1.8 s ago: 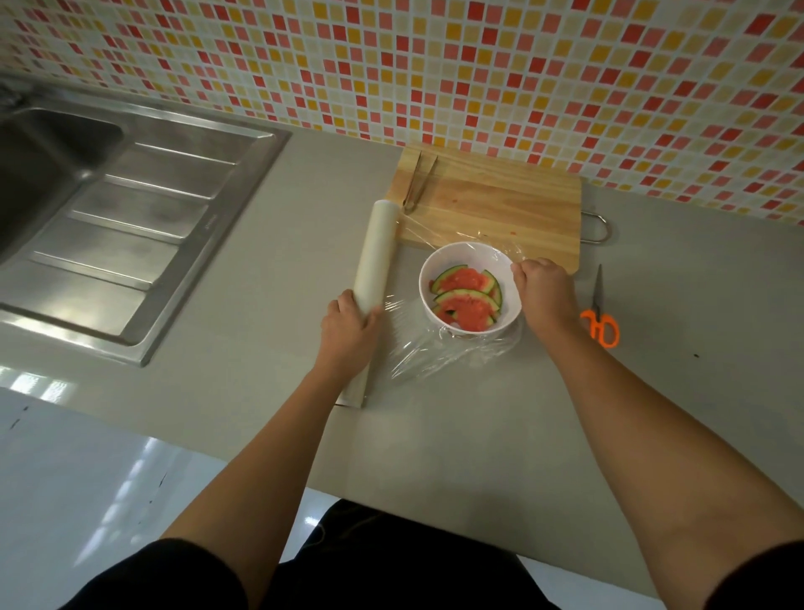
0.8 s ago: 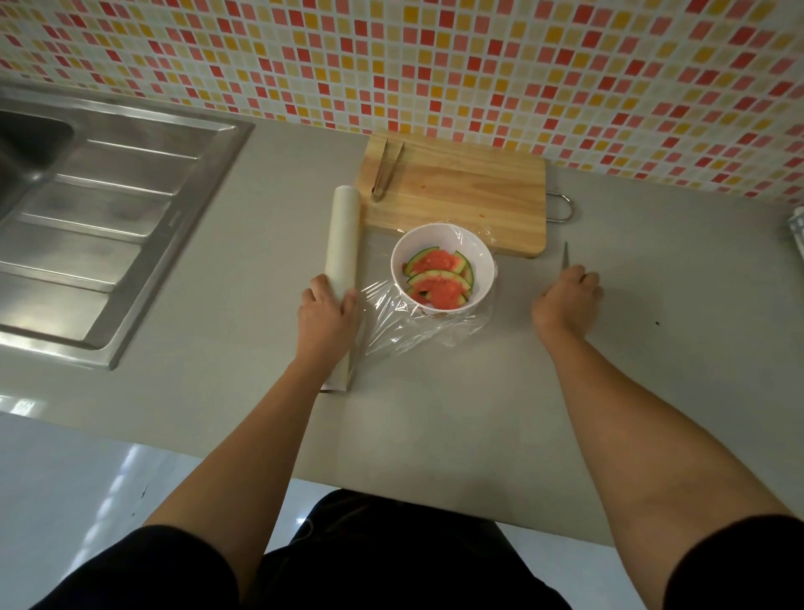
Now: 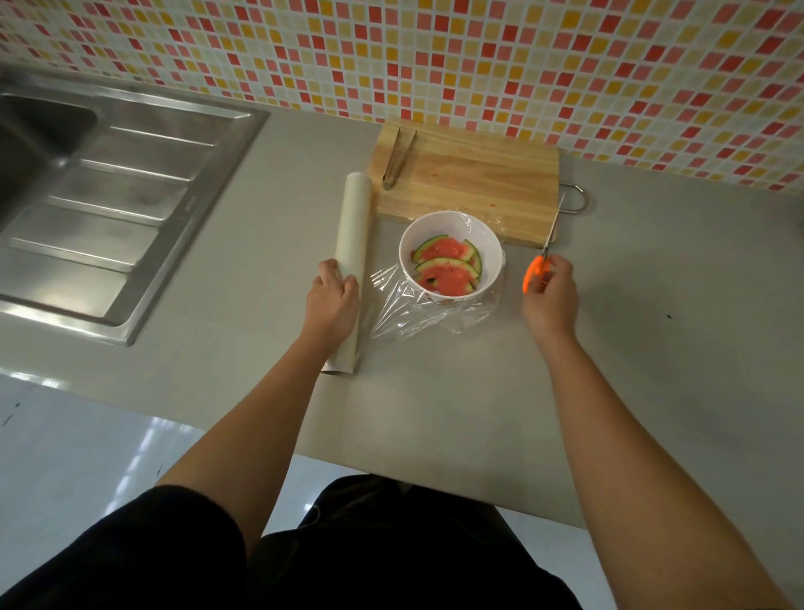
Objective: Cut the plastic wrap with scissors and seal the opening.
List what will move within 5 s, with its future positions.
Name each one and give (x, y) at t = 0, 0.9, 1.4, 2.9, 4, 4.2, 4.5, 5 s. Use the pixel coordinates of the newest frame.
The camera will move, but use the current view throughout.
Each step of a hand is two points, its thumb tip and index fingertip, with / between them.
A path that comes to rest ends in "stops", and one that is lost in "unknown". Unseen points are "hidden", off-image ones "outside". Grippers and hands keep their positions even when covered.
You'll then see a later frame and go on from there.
orange-handled scissors: (544, 255) (365, 382) (348, 435) (348, 390) (348, 368) (349, 360) (350, 353) (353, 338)
right hand: (539, 266)/(544, 260) (352, 388)/(366, 374) (337, 432)/(351, 424) (336, 386)/(347, 384) (336, 361)/(345, 371) (335, 354)/(350, 360) (337, 348)/(351, 356) (342, 336)/(355, 344)

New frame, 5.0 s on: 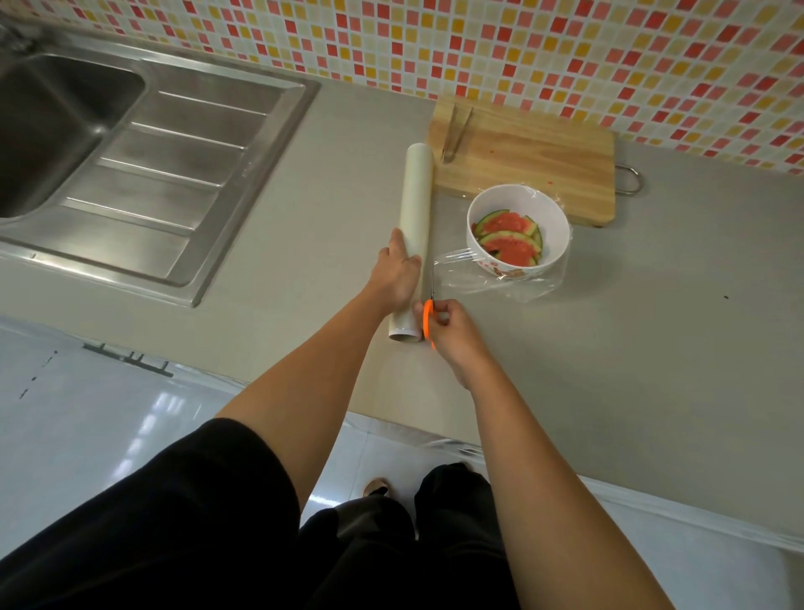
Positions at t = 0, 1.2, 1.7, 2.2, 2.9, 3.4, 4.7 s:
roll of plastic wrap: (412, 236) (413, 237) (417, 238) (414, 233) (414, 241) (411, 248) (384, 248)
orange-handled scissors: (430, 303) (429, 301) (432, 284) (434, 267) (437, 242) (439, 226) (432, 204)
left hand: (414, 257)/(401, 236) (414, 257)/(400, 235) (415, 261)/(403, 236) (412, 260)/(397, 230) (411, 267)/(398, 236) (407, 276)/(407, 243) (373, 273)/(375, 241)
right hand: (413, 303)/(423, 313) (410, 297)/(419, 307) (416, 285)/(422, 292) (415, 266)/(423, 274) (419, 240)/(428, 252) (421, 224)/(431, 236) (412, 194)/(421, 213)

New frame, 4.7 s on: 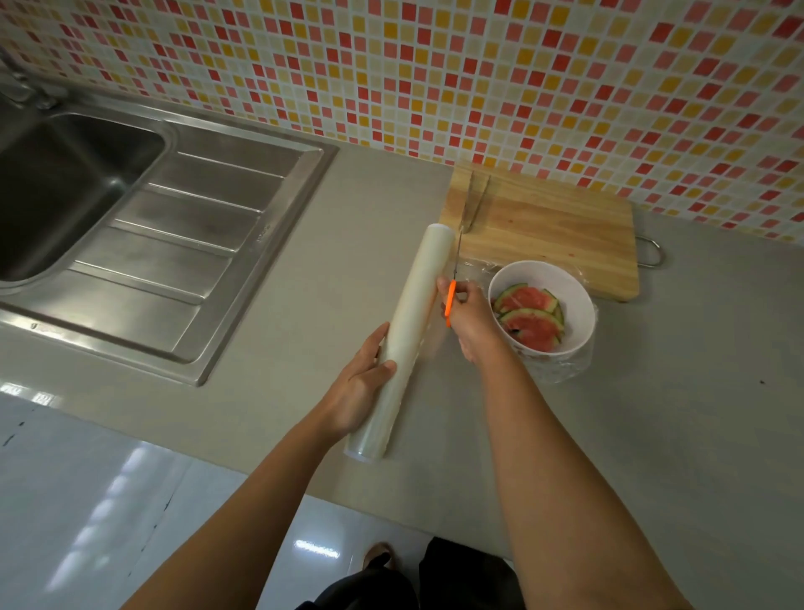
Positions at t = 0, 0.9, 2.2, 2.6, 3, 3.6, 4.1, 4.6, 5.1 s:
roll of plastic wrap: (406, 333) (387, 302) (380, 299) (374, 296) (353, 283) (316, 281) (312, 287) stops
orange-handled scissors: (454, 282) (450, 278) (437, 273) (442, 269) (428, 271) (380, 309) (369, 318) (356, 327) (356, 328)
left hand: (395, 364)/(395, 322) (376, 333)/(371, 294) (366, 327)/(369, 288) (360, 325)/(368, 283) (345, 309)/(345, 271) (311, 317)/(308, 274) (312, 319)/(311, 278) (312, 318)/(310, 279) (318, 313)/(298, 273)
right hand: (433, 272)/(441, 289) (430, 273)/(436, 293) (419, 267)/(428, 284) (423, 257)/(435, 282) (402, 261)/(419, 287) (373, 312)/(385, 323) (370, 323)/(386, 316) (350, 343)/(358, 321) (354, 330)/(365, 321)

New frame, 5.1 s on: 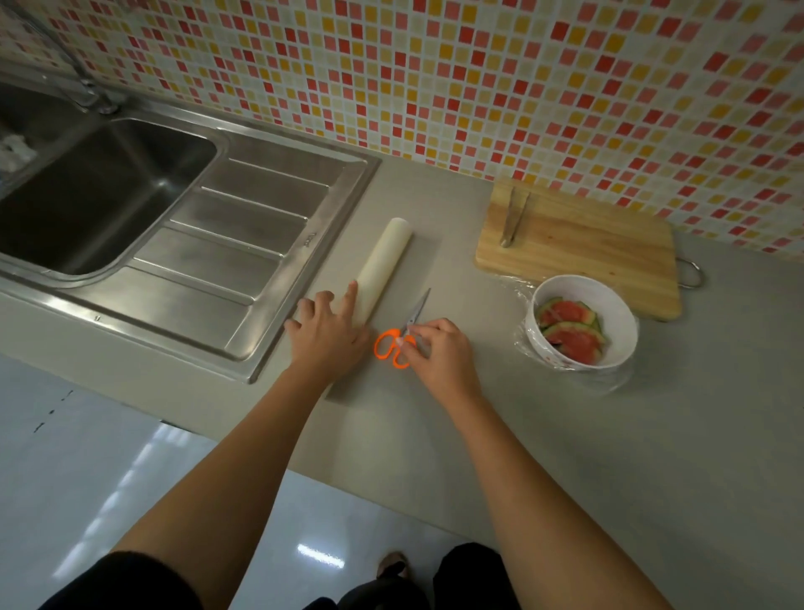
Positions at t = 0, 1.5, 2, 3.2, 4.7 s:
left hand: (367, 318)/(349, 279) (520, 319)/(531, 334) (493, 342)/(502, 356) (499, 278)/(512, 319) (516, 258)/(525, 278)
right hand: (403, 336)/(411, 328) (617, 363)/(620, 376) (603, 395)/(613, 392) (664, 303)/(620, 348) (631, 282)/(606, 283)

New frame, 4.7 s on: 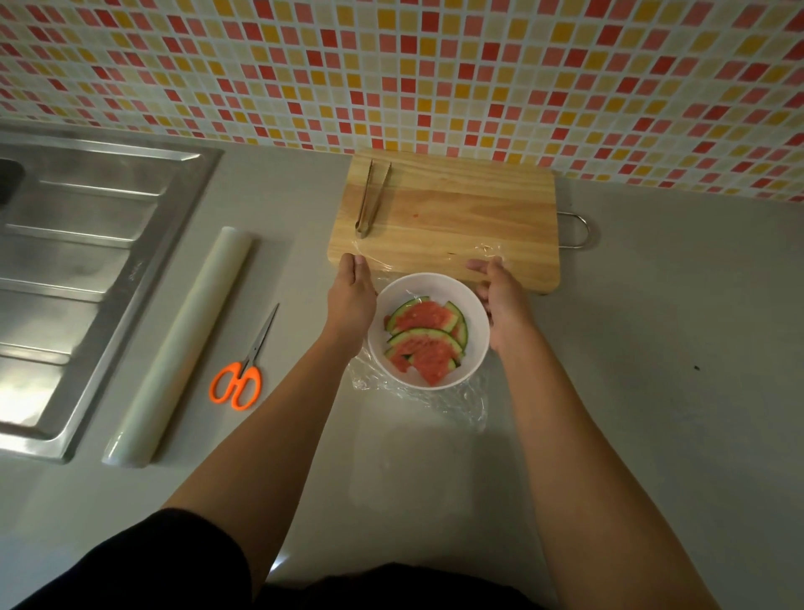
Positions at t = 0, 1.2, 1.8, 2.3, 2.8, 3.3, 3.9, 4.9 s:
left hand: (357, 257)/(368, 279) (354, 261)/(369, 279) (364, 283)/(378, 296) unknown
right hand: (494, 260)/(463, 268) (491, 253)/(468, 251) (487, 265)/(467, 261) unknown

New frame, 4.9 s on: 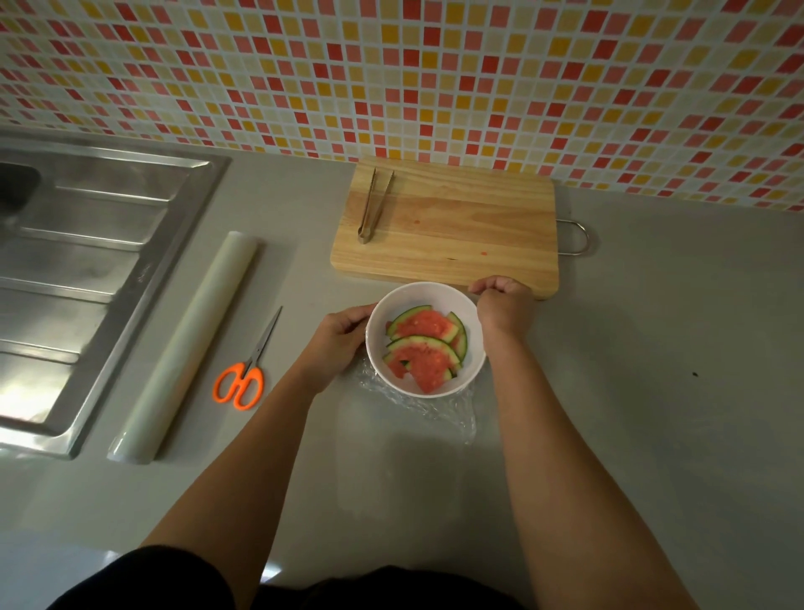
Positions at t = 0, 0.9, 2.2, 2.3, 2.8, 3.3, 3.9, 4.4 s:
left hand: (373, 324)/(392, 311) (377, 295)/(393, 293) (375, 301)/(385, 310) (375, 301)/(385, 310) (373, 303)/(388, 312) (373, 302)/(388, 311) (369, 294)/(398, 311) (374, 293)/(402, 314)
right hand: (489, 305)/(470, 291) (487, 304)/(468, 291) (521, 374)/(505, 345) (519, 332)/(526, 301) (495, 324)/(482, 317) (465, 325)/(497, 345) (457, 257)/(453, 314) (459, 260)/(432, 286)

